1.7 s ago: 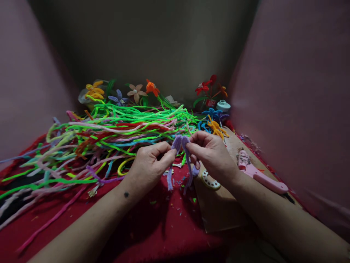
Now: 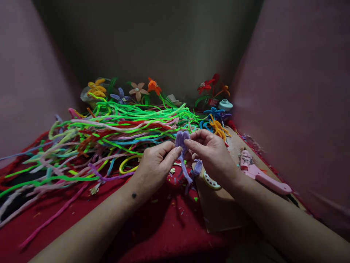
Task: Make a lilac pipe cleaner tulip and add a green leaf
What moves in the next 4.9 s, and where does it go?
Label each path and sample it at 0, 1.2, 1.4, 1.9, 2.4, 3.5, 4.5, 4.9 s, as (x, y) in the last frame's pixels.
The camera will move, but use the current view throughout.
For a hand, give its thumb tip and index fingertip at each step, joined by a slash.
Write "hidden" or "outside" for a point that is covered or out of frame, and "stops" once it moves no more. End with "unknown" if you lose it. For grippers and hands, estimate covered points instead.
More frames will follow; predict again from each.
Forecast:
lilac double-loop pipe cleaner petal: (182, 140) (181, 139) (178, 142) (176, 150) (178, 151) (183, 146) stops
left hand: (181, 148)/(181, 161) (179, 150)/(177, 153) (177, 145)/(175, 133) (172, 142)/(173, 143) (174, 145)/(174, 145) (176, 150)/(176, 146) (169, 154)/(177, 153) (170, 153)/(177, 155)
right hand: (185, 140)/(190, 141) (179, 150)/(179, 161) (179, 153)/(181, 167) (179, 158)/(181, 172) (178, 156)/(183, 155) (195, 152)/(192, 156) (196, 150)/(195, 156) (194, 147)/(197, 141)

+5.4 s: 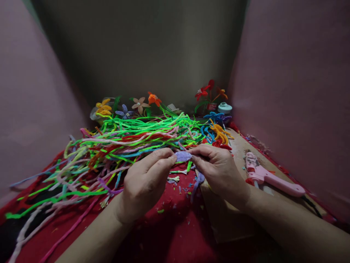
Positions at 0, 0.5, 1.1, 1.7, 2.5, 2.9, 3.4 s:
lilac double-loop pipe cleaner petal: (183, 156) (181, 153) (180, 154) (177, 161) (171, 149) (174, 162) (178, 172)
left hand: (169, 165)/(179, 164) (172, 161)/(169, 144) (156, 143)/(155, 143) (170, 156)/(172, 158) (180, 160)/(180, 158) (180, 173)/(172, 181) (179, 183)/(180, 172)
right hand: (190, 156)/(183, 157) (191, 156)/(185, 158) (186, 162)/(189, 165) (183, 169)/(183, 168) (180, 163)/(182, 167) (199, 148)/(196, 150) (204, 171)/(201, 173)

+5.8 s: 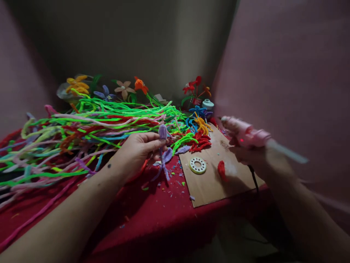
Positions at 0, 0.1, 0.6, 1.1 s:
pink hot glue gun: (247, 134) (232, 146) (230, 124) (213, 104)
red pipe cleaner petal: (221, 169) (221, 169) (220, 146) hidden
right hand: (231, 147)/(227, 128) (225, 158)/(216, 138) (221, 139)/(215, 118) (200, 116)/(200, 102)

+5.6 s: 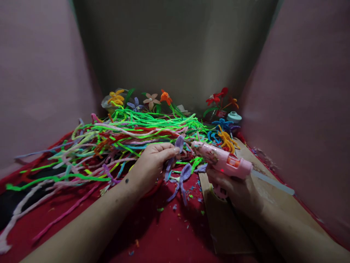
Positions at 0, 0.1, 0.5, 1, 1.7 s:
right hand: (208, 171)/(206, 171) (209, 171)/(207, 172) (209, 170)/(204, 171) (210, 172)/(210, 171) (209, 172)/(203, 165)

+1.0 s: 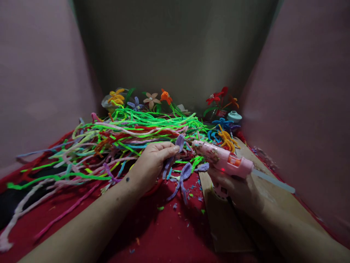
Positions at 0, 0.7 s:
right hand: (210, 171)/(210, 170) (210, 171)/(203, 164)

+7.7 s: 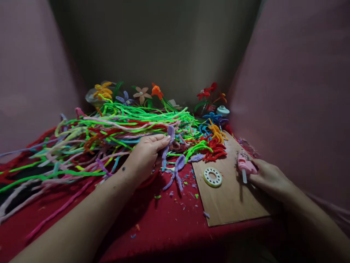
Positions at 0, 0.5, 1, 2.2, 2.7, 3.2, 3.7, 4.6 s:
lilac pipe cleaner loop: (171, 134) (171, 133) (169, 133) (174, 135) (177, 139) stops
lilac pipe cleaner loop: (197, 157) (197, 157) hidden (184, 136) (185, 139) stops
left hand: (173, 139)/(171, 148) (174, 138)/(170, 148) (173, 137)/(169, 146) (179, 141)/(177, 153) (179, 145)/(177, 155) (180, 146)/(176, 157) (180, 146)/(175, 158) (179, 147)/(177, 160)
right hand: (242, 170)/(246, 171) (221, 162)/(212, 158) (200, 156)/(198, 159) (183, 145)/(181, 143) (183, 148)/(183, 148) (182, 148)/(183, 148) (181, 147)/(176, 148) (180, 149)/(173, 147)

